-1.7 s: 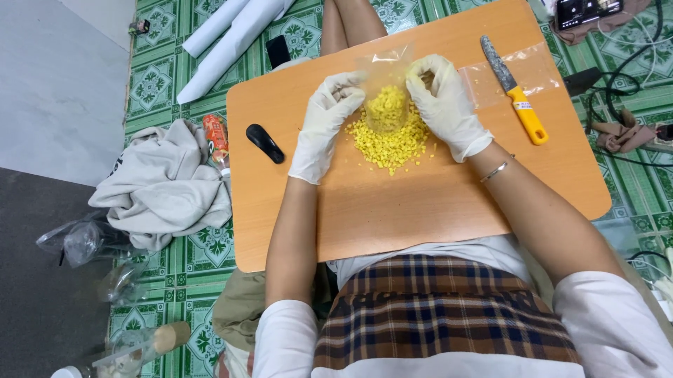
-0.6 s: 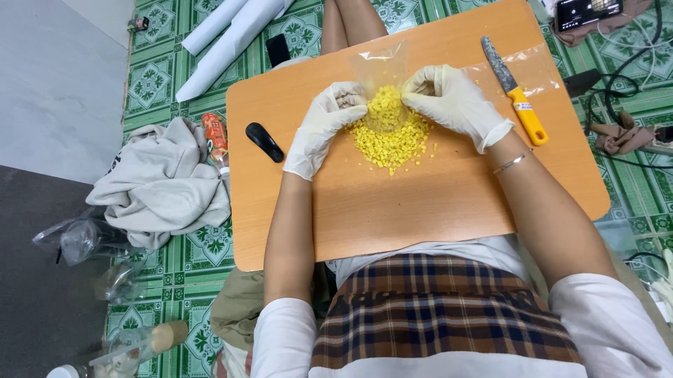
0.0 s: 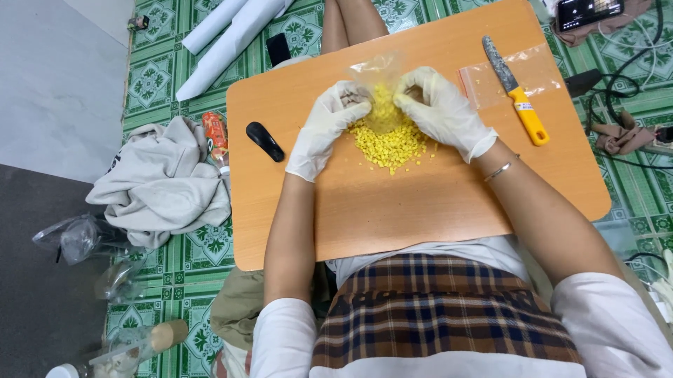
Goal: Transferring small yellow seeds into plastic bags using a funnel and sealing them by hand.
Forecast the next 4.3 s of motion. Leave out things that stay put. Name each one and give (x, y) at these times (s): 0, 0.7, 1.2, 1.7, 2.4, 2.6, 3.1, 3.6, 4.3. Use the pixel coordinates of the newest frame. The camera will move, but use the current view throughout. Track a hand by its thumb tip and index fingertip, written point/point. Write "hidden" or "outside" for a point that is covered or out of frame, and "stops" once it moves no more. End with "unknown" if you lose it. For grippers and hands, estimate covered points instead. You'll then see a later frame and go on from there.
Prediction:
left hand: (367, 109)/(367, 92) (381, 113)/(374, 96) (361, 107)/(363, 92) (362, 112)/(361, 108) (364, 114)/(362, 111) (373, 119)/(367, 107) (368, 120)/(364, 113) (365, 116)/(360, 114) (365, 117)/(363, 108)

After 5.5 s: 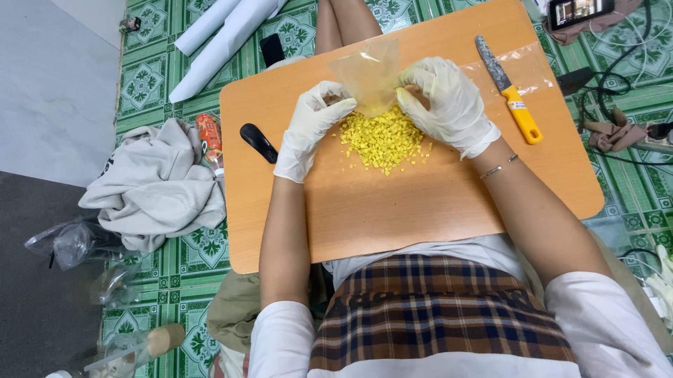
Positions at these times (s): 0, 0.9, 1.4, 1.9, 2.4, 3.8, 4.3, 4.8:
clear plastic zip bag: (370, 77) (374, 61) (383, 65) (382, 127) (381, 65) (367, 73) stops
left hand: (351, 105)/(348, 94) (352, 90)/(352, 79) (359, 96)/(356, 83) (364, 107)/(364, 91) (364, 95)/(359, 88) (375, 98)/(370, 114) stops
right hand: (403, 93)/(404, 83) (408, 88)/(409, 84) (404, 85)/(405, 76) (397, 97)/(399, 90) (412, 76)/(414, 71) (403, 90)/(407, 90) stops

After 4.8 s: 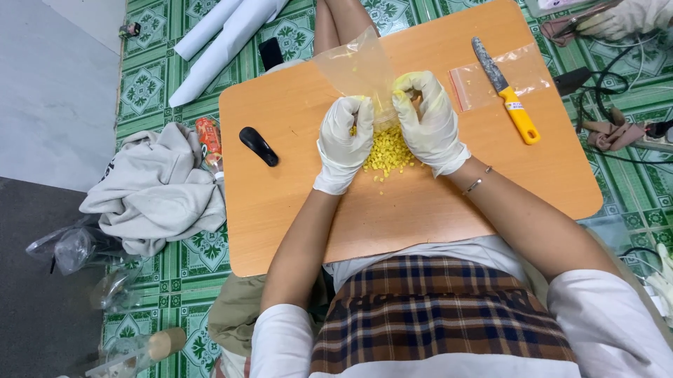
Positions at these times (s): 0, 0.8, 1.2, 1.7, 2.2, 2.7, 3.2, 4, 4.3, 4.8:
clear plastic zip bag: (362, 75) (362, 75) (361, 75) (360, 75) (360, 76) (360, 76) (362, 75) (385, 84) (384, 91) (364, 79)
left hand: (371, 98)/(366, 114) (372, 97)/(367, 114) (373, 97)/(368, 114) (374, 98)/(369, 114) (376, 99)/(369, 114) (376, 98)/(370, 114) (373, 104)/(371, 106) (359, 100)/(357, 83) (359, 97)/(362, 88) (391, 119)/(391, 96)
right hand: (394, 91)/(399, 92) (394, 92)/(400, 93) (394, 92)/(399, 92) (394, 92)/(398, 93) (394, 92)/(398, 93) (394, 93)/(398, 94) (396, 96)/(399, 88) (394, 96)/(393, 77) (382, 91)/(383, 82) (395, 89)/(396, 76)

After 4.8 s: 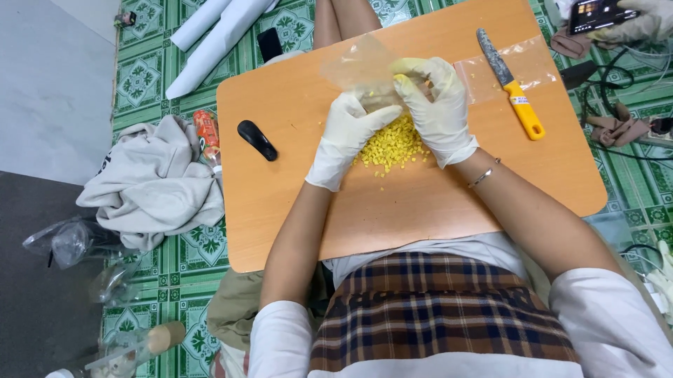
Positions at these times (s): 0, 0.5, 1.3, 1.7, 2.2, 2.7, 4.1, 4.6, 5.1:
clear plastic zip bag: (367, 71) (349, 68) (350, 88) (348, 87) (350, 86) (355, 64) (355, 64) (370, 41) (367, 41)
left hand: (393, 113)/(394, 90) (379, 98)/(379, 85) (378, 99)/(373, 79) (378, 99)/(373, 81) (379, 100)/(378, 84) (381, 102)/(378, 83) (381, 99)/(372, 83) (356, 84)/(347, 67) (351, 82)/(345, 66)
right hand: (398, 83)/(399, 69) (388, 92)/(391, 82) (387, 93)/(387, 88) (385, 94)/(386, 88) (389, 92)/(391, 91) (400, 81)/(399, 86) (389, 91)/(394, 89) (399, 78)/(396, 74) (401, 74)/(415, 43)

